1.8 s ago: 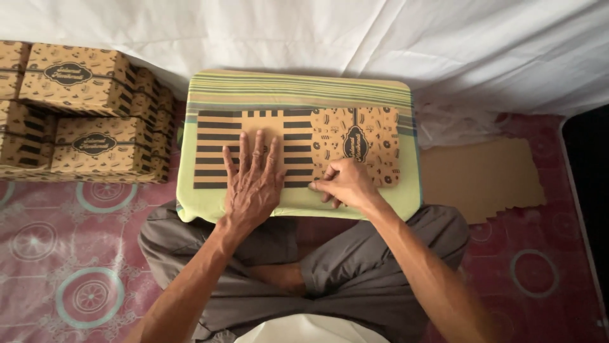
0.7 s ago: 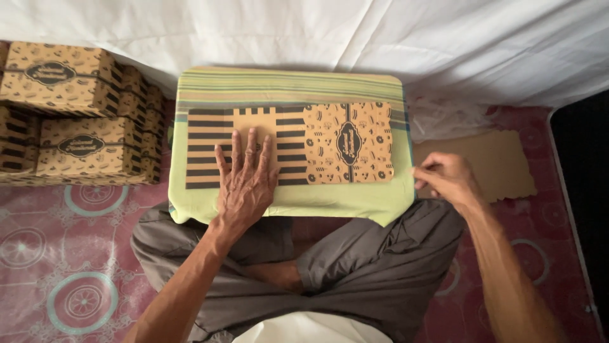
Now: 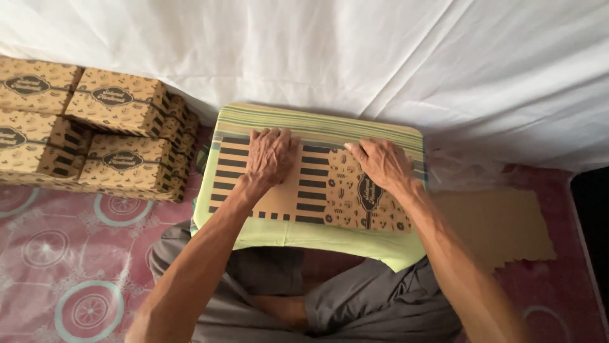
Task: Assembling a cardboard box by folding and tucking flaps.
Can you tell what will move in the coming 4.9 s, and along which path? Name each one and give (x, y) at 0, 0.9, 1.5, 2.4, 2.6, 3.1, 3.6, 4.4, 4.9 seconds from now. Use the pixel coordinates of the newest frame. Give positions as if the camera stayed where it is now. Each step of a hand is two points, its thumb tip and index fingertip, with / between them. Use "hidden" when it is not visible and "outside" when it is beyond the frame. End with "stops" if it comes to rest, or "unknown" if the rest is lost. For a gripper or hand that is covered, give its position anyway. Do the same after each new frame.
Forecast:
printed cardboard box: (311, 184) (307, 196) stops
left hand: (299, 139)/(286, 146) (296, 149)/(287, 149) (302, 165)/(299, 174) (253, 135)/(239, 125) (304, 182)/(305, 156) (302, 185)/(308, 156) (313, 190)/(316, 163) stops
right hand: (354, 142)/(370, 160) (331, 163)/(335, 163) (309, 194)/(318, 165) (311, 194)/(319, 163) (308, 191)/(315, 160) (338, 160)/(343, 164) (363, 174)/(371, 177) (387, 175)/(385, 176) (386, 179)/(386, 173)

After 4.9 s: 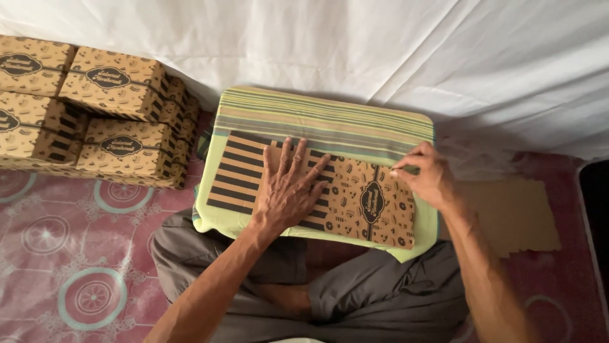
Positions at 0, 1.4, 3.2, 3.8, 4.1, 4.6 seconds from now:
printed cardboard box: (313, 190) (313, 190) (352, 131) (329, 159) stops
left hand: (324, 184)/(328, 156) (321, 185)/(311, 150) (287, 219)/(288, 237) (308, 270)/(313, 239) (307, 253)/(311, 229) (282, 231)/(285, 224)
right hand: (398, 173)/(398, 167) (417, 179)/(426, 183) (375, 267)/(388, 244) (352, 256)/(346, 239) (358, 252)/(349, 232) (362, 233)/(359, 236)

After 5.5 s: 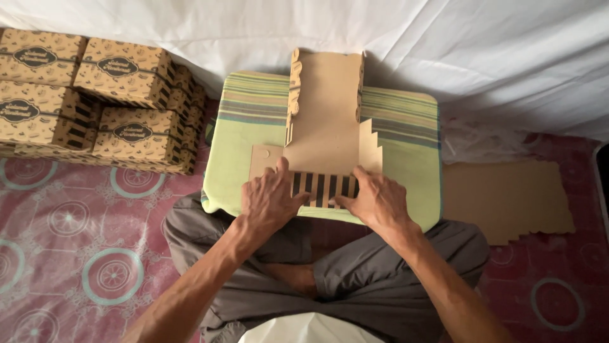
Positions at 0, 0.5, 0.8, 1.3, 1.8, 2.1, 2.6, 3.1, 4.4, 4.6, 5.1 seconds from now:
printed cardboard box: (324, 138) (327, 140) (330, 141) (343, 147) (344, 146) (342, 150) (343, 152) (342, 151) (348, 147) stops
left hand: (307, 197)/(280, 175) (275, 181)/(254, 179) (305, 191)/(284, 183) (319, 200)/(308, 204) (310, 216)/(305, 208) (312, 223)/(305, 211) (322, 217)/(311, 210) (330, 219)/(316, 212) (332, 220)/(322, 213) stops
right hand: (335, 200)/(353, 180) (352, 204)/(366, 201) (384, 180)/(392, 166) (346, 221)/(356, 202) (324, 218)/(340, 204) (326, 219)/(336, 207) (333, 216)/(337, 210) (336, 218)/(338, 210) (340, 217)/(337, 210) (346, 216)/(339, 212) (347, 216)/(344, 212)

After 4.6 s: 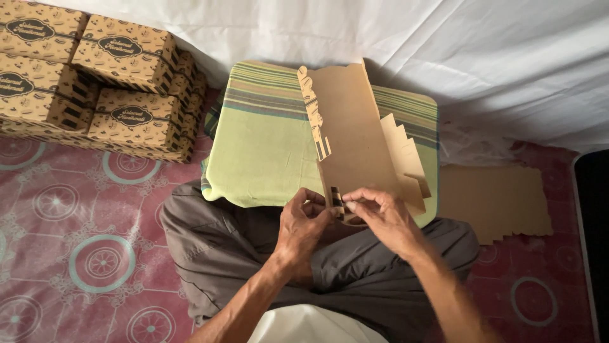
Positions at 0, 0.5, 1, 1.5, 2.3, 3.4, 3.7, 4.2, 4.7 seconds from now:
printed cardboard box: (354, 143) (355, 141) (354, 140) (357, 139) (359, 140) (363, 138) (362, 138) (357, 142) (363, 128)
left hand: (334, 212)/(325, 204) (335, 209)/(324, 201) (347, 207)/(324, 209) (339, 208)/(320, 182) (325, 207)/(327, 207) (343, 207)/(329, 215) (336, 204)/(327, 212) (349, 194)/(325, 207) (336, 171)/(319, 169)
right hand: (350, 208)/(343, 204) (349, 208)/(346, 205) (342, 204)/(347, 198) (342, 208)/(349, 201) (329, 204)/(333, 200) (337, 202)/(332, 198) (341, 197)/(338, 194) (320, 128)/(333, 130) (331, 136)/(333, 138)

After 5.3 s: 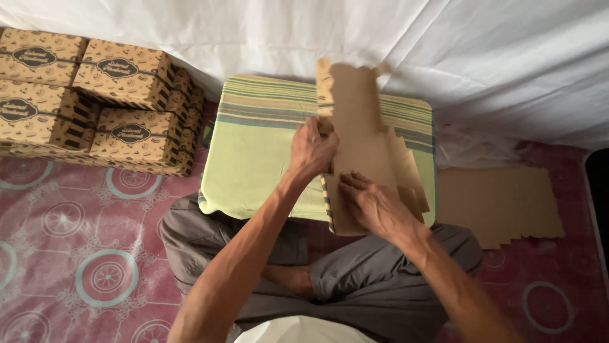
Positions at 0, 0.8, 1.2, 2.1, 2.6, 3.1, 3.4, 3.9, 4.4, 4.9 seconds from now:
printed cardboard box: (360, 151) (374, 156) (371, 158) (369, 155) (375, 155) (376, 157) (377, 156) stops
left hand: (338, 136)/(327, 133) (333, 166)/(334, 153) (329, 169)/(331, 154) (332, 159)/(329, 147) (330, 163)/(332, 157) (318, 167)/(329, 158) (328, 179)/(326, 158) (315, 183)/(307, 171) (319, 179)/(309, 171) (322, 177)/(311, 172)
right hand: (349, 202)/(336, 187) (349, 200)/(342, 192) (379, 180)/(382, 171) (334, 218)/(343, 188) (326, 207)/(335, 202) (319, 170)/(331, 167) (326, 165)/(329, 165) (330, 167)/(335, 172) (322, 165)/(337, 164) (327, 168)/(335, 170)

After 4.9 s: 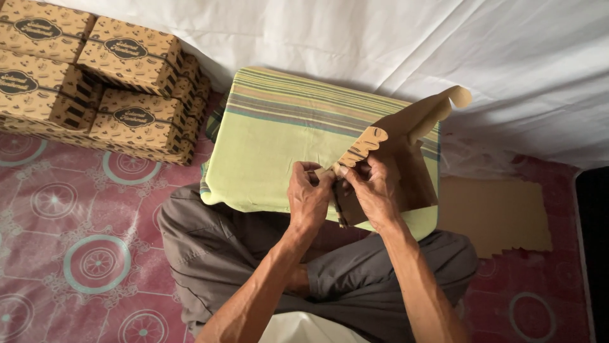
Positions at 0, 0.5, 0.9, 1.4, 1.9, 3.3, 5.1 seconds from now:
printed cardboard box: (390, 162) (390, 165) (388, 161) (388, 165) (389, 166) (388, 162) (349, 150)
left hand: (331, 176)/(319, 170) (335, 176)/(321, 172) (336, 174)/(322, 171) (337, 175)/(322, 171) (336, 176)/(323, 172) (340, 174)/(330, 179) (297, 153)/(292, 159)

